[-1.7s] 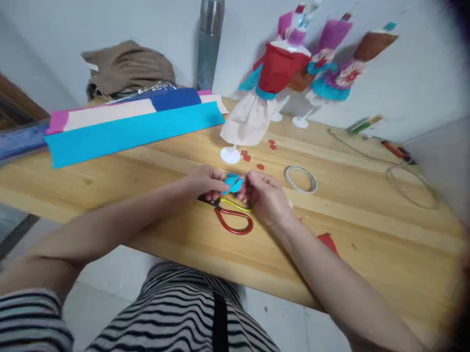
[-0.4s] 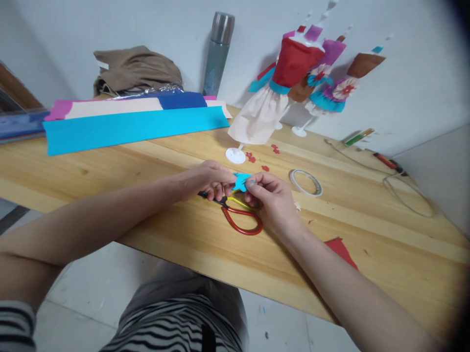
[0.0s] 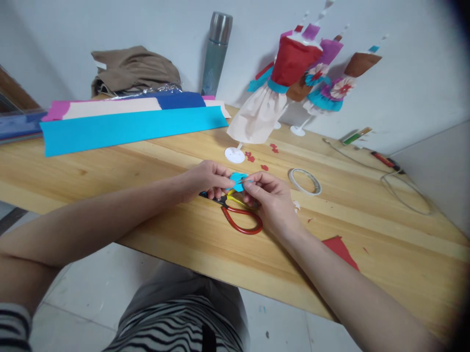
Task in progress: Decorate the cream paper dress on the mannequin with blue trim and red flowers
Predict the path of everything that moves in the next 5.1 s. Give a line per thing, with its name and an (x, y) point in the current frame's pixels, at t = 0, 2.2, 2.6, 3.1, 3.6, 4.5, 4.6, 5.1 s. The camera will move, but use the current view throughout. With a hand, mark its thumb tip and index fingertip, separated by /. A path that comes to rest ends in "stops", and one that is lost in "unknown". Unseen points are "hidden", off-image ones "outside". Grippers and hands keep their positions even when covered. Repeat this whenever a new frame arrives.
small blue paper cutouts: (238, 182) (208, 164) stops
white tape roll: (304, 181) hidden (285, 162) (246, 176) stops
left hand: (237, 187)/(228, 189) (189, 161)/(191, 167) (217, 156)/(215, 164) (239, 180)/(246, 171) (239, 179)/(233, 185) (232, 180)/(233, 182) (233, 180)/(230, 184) (233, 181)/(229, 191)

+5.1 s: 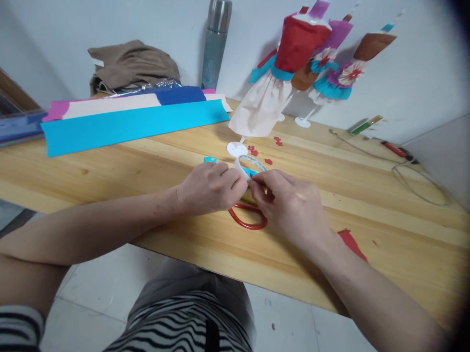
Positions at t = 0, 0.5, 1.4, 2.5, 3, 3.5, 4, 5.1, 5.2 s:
white tape roll: (250, 169) (248, 177) (252, 158) (242, 155) (245, 156) (250, 158) (259, 164) (253, 159) (256, 162)
red and yellow handled scissors: (243, 209) (243, 209) (236, 201) (259, 230) (281, 203) (277, 197) (276, 194) (302, 193) (301, 193)
left hand: (236, 176)/(232, 187) (233, 180)/(231, 189) (237, 172)/(235, 176) (241, 168)/(235, 171) (244, 168)/(234, 172) (246, 171)/(236, 175) (250, 180)/(243, 183) (249, 173)/(240, 178) (250, 177)/(241, 180)
right hand: (255, 181)/(252, 191) (255, 179)/(249, 186) (257, 208)/(242, 201) (268, 230)/(252, 225) (374, 225)/(263, 210) (322, 194)/(252, 209) (316, 191)/(257, 209) (301, 195)/(297, 190) (301, 199)/(296, 195)

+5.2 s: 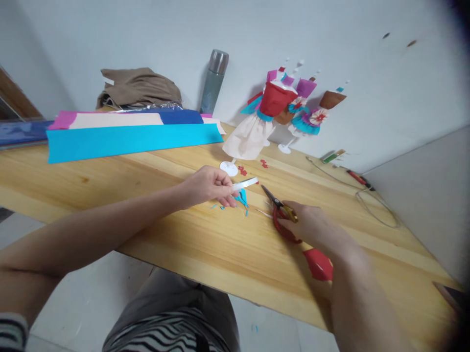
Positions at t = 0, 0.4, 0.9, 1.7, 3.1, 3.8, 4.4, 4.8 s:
white tape roll: (245, 184) (248, 203) (286, 192) hidden (288, 196) stops
small snippet of tape: hidden hidden (223, 174) (231, 169) hidden (226, 153) stops
left hand: (240, 195)/(232, 197) (240, 215)/(231, 215) (223, 171)/(225, 179) (231, 170)/(230, 173) unknown
right hand: (283, 217)/(279, 213) (264, 203)/(251, 202) (294, 195)/(293, 195) (257, 174)/(261, 174) (235, 154)/(235, 158) (233, 152)/(233, 157) (233, 152)/(235, 159) (237, 152)/(238, 156)

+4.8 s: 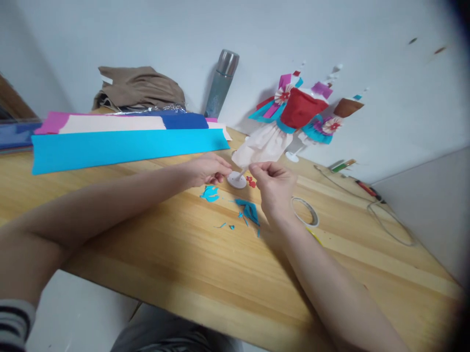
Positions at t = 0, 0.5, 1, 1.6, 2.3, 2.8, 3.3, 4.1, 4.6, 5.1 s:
left hand: (232, 173)/(232, 171) (231, 165)/(234, 167) (232, 163)/(234, 165) (233, 162)/(233, 166) (234, 163)/(232, 166) (236, 158)/(237, 167) (233, 172)/(232, 166) (237, 165)/(233, 168) stops
right hand: (250, 164)/(251, 169) (244, 163)/(243, 168) (245, 163)/(243, 167) (242, 164)/(241, 167) stops

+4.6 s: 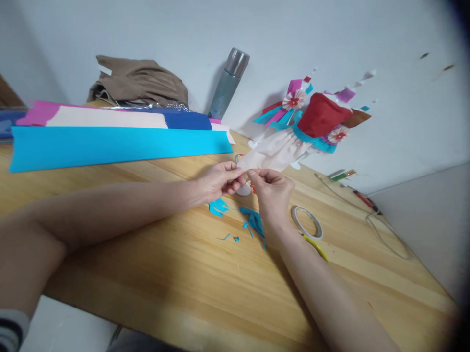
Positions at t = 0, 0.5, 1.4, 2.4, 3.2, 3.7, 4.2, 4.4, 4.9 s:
right hand: (249, 171)/(247, 174) (247, 171)/(248, 175) (254, 170)/(249, 188) (243, 172)/(245, 183) (245, 169)/(249, 180) (245, 169)/(252, 181) (243, 170)/(253, 182) (242, 170)/(253, 183) (243, 170)/(250, 179)

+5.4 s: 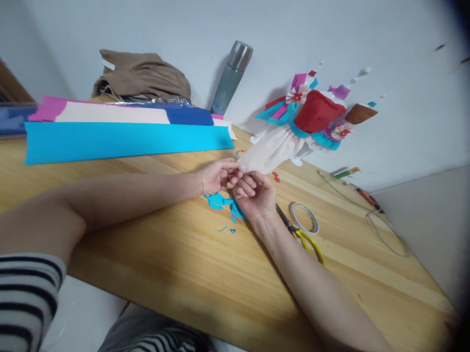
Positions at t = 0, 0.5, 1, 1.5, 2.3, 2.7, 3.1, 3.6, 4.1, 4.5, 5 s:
left hand: (241, 166)/(236, 167) (240, 165)/(240, 170) (234, 159)/(238, 167) (226, 169)/(227, 173) (215, 200)/(215, 195) (216, 199)/(213, 198) (216, 187)/(209, 201) (209, 204)/(205, 208) (203, 190)/(205, 194) (211, 198)/(208, 204) (214, 196)/(211, 201)
right hand: (248, 168)/(259, 185) (250, 171)/(260, 187) (243, 180)/(248, 180) (229, 197)/(225, 198) (225, 200)/(228, 202) (216, 209)/(225, 207) (217, 201)/(225, 209) (223, 196)/(226, 205) (220, 197)/(226, 209) (221, 194)/(227, 209) (213, 210)/(212, 178)

